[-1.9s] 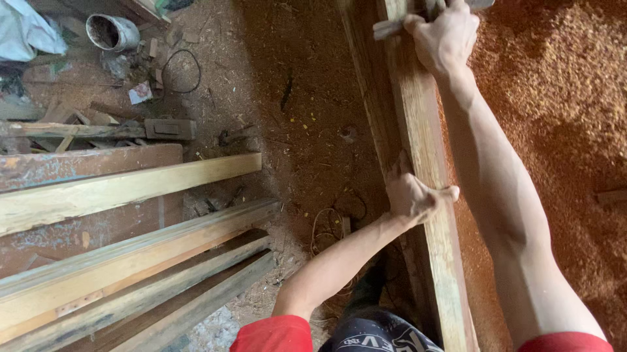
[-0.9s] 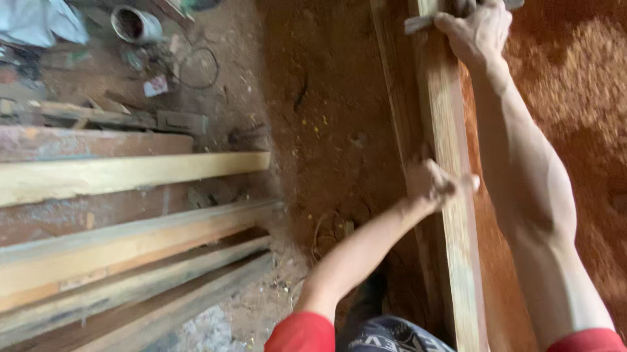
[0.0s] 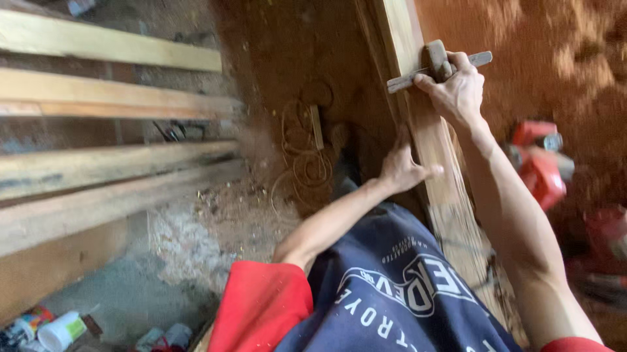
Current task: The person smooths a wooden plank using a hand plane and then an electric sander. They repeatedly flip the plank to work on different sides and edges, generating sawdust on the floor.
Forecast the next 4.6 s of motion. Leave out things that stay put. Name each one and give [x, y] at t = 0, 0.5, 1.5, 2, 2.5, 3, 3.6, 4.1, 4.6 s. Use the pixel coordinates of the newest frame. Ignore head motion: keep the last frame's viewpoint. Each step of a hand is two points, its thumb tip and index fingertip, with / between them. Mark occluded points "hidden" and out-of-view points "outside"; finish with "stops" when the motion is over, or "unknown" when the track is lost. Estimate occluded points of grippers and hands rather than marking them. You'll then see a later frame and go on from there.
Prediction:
narrow wooden plank with reddish edge: [413, 68] [415, 93] [375, 24] [405, 59] [407, 76] [382, 64] [377, 6] [394, 58] [408, 100]
cross-shaped wooden marking gauge: [439, 66] [523, 103] [469, 88] [469, 88] [469, 88] [469, 88] [469, 88] [469, 88] [496, 126]
left hand: [441, 168]/[405, 120] [427, 190]/[396, 158] [329, 204]/[320, 181] [271, 174]/[263, 156] [318, 71]/[308, 78] [375, 27]/[326, 42] [392, 18]/[359, 1] [420, 132]/[381, 110] [406, 157]/[396, 143]
right hand: [417, 79]/[444, 58] [503, 116]/[526, 108] [339, 205]/[343, 195] [512, 11]/outside [501, 108]/[520, 91] [455, 139]/[467, 125] [380, 62]/[406, 41] [465, 115]/[492, 106] [520, 133]/[518, 134]

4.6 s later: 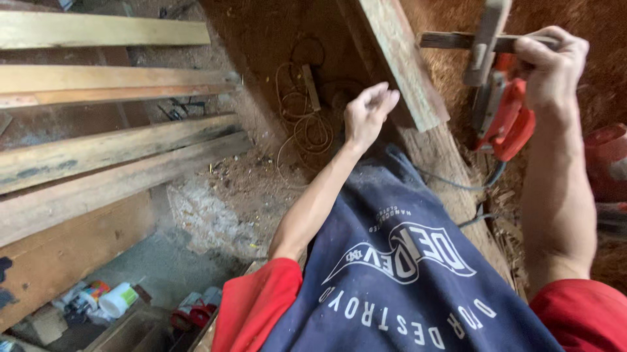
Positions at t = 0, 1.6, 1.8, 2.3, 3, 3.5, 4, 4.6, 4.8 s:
narrow wooden plank with reddish edge: [389, 34] [413, 71] [405, 42] [388, 26] outside outside outside outside outside
cross-shaped wooden marking gauge: [487, 41] hidden [451, 80] outside outside outside outside outside outside
left hand: [395, 96]/[385, 85] [377, 40]/[374, 30] [377, 38]/[371, 28] [372, 36]/[363, 19] [404, 26]/[374, 18] outside/[356, 1] outside outside outside

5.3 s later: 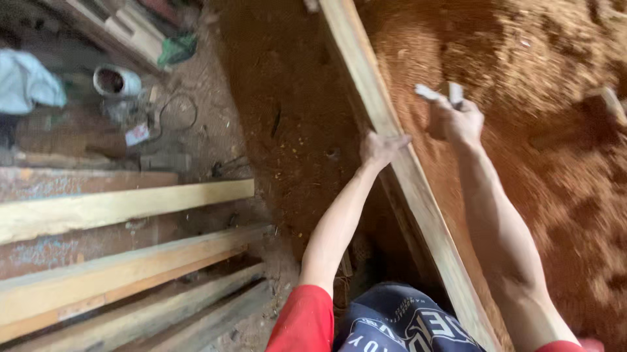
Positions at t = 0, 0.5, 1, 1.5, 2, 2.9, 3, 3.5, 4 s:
narrow wooden plank with reddish edge: [404, 164] [392, 220] [469, 268] [450, 258] [420, 248] [279, 265] [263, 272] [191, 206] [137, 202]
cross-shaped wooden marking gauge: [451, 98] [541, 287] stops
wide wooden plank with dark stain: [147, 315] [147, 315] [147, 315] [147, 315] [147, 315] [147, 315] [147, 315] [147, 315] outside
left hand: [408, 140]/[394, 151] [419, 229]/[368, 212] [496, 260]/[435, 223] [473, 254]/[431, 219] [452, 223]/[441, 204] [275, 259]/[304, 239] [273, 272]/[303, 248] [229, 280]/[235, 283] [24, 329]/outside
right hand: [435, 100]/[441, 107] [474, 314]/[470, 307] outside/[485, 350] [487, 340]/[476, 331] [497, 343]/[491, 342] [281, 275]/[322, 233] [260, 262]/[307, 210] [157, 189]/[183, 142] [40, 179]/[44, 140]

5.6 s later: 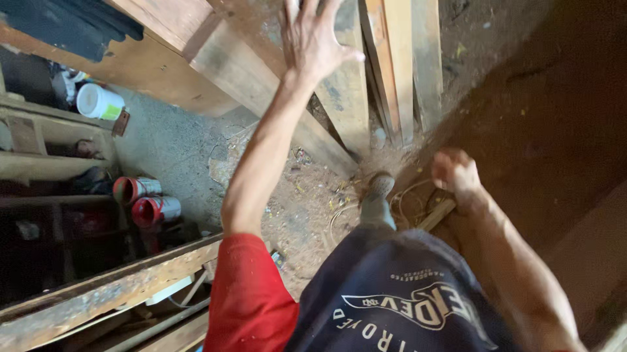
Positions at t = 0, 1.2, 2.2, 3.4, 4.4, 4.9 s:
wide wooden plank with dark stain: [341, 83] [396, 268] outside [575, 247] [580, 234] [594, 262]
left hand: [361, 66]/[347, 2] [400, 224]/[402, 236] outside [427, 343]/[429, 320] [418, 329]/[422, 292] outside/[464, 348]
right hand: [440, 155]/[437, 150] [469, 344]/outside outside outside outside outside

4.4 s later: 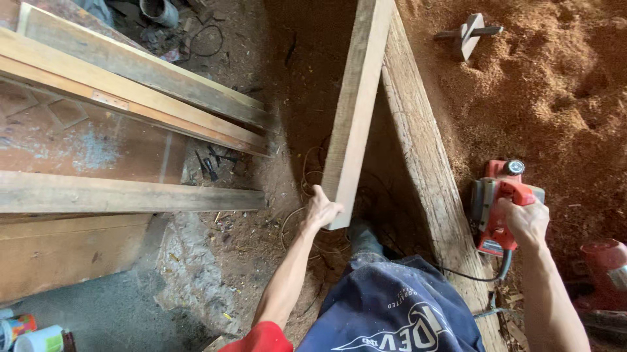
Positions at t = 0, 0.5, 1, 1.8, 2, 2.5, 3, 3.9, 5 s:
wide wooden plank with dark stain: [362, 78] [374, 80] [413, 11] [433, 12] outside [471, 3] [406, 97] [408, 90] [405, 97]
red electric planer: [505, 207] [507, 207] [503, 205] [506, 207] [494, 212] [495, 209] [521, 228] [510, 198] [511, 197]
left hand: [338, 209]/[320, 191] [377, 197]/[368, 184] [341, 98]/[394, 80] [374, 69]/[414, 68] [424, 56]/[461, 51] [422, 58]/[453, 48] [424, 189]/[413, 185] [418, 215]/[396, 199] [404, 225]/[375, 188]
right hand: [504, 201]/[511, 194] [503, 195]/[509, 189] [493, 191]/[501, 187] [499, 195]/[504, 188] [494, 196]/[500, 190] [500, 194]/[503, 189] [537, 218]/[530, 217] [497, 197]/[504, 188] [498, 202]/[502, 201]

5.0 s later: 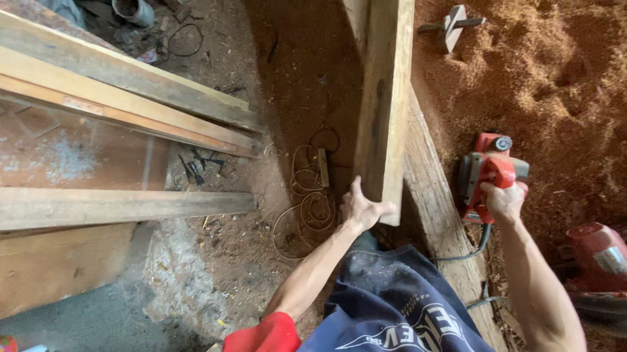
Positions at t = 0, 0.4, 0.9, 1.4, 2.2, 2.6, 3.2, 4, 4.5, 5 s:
wide wooden plank with dark stain: [385, 83] [390, 77] [380, 84] [369, 76] [365, 4] [390, 72] [398, 136] [395, 128] [388, 141] [392, 131]
red electric planer: [492, 178] [484, 181] [487, 181] [482, 181] [479, 184] [497, 191] [456, 210] [446, 200] [405, 128] [429, 143]
left hand: [389, 211]/[360, 176] [373, 198]/[350, 194] [399, 199]/[387, 220] [403, 190]/[390, 196] [288, 78]/[344, 45] [373, 142]/[381, 141] [375, 164]/[390, 172] [380, 168]/[381, 174] [380, 179]/[383, 184] [372, 187]/[391, 195]
right hand: [482, 185]/[486, 184] [476, 189]/[483, 184] [476, 190]/[483, 184] [474, 188]/[480, 179] [469, 189]/[480, 178] [508, 173]/[499, 172] [466, 235]/[458, 222] [440, 219]/[444, 208] [418, 126]/[422, 119] [436, 146]/[438, 135]

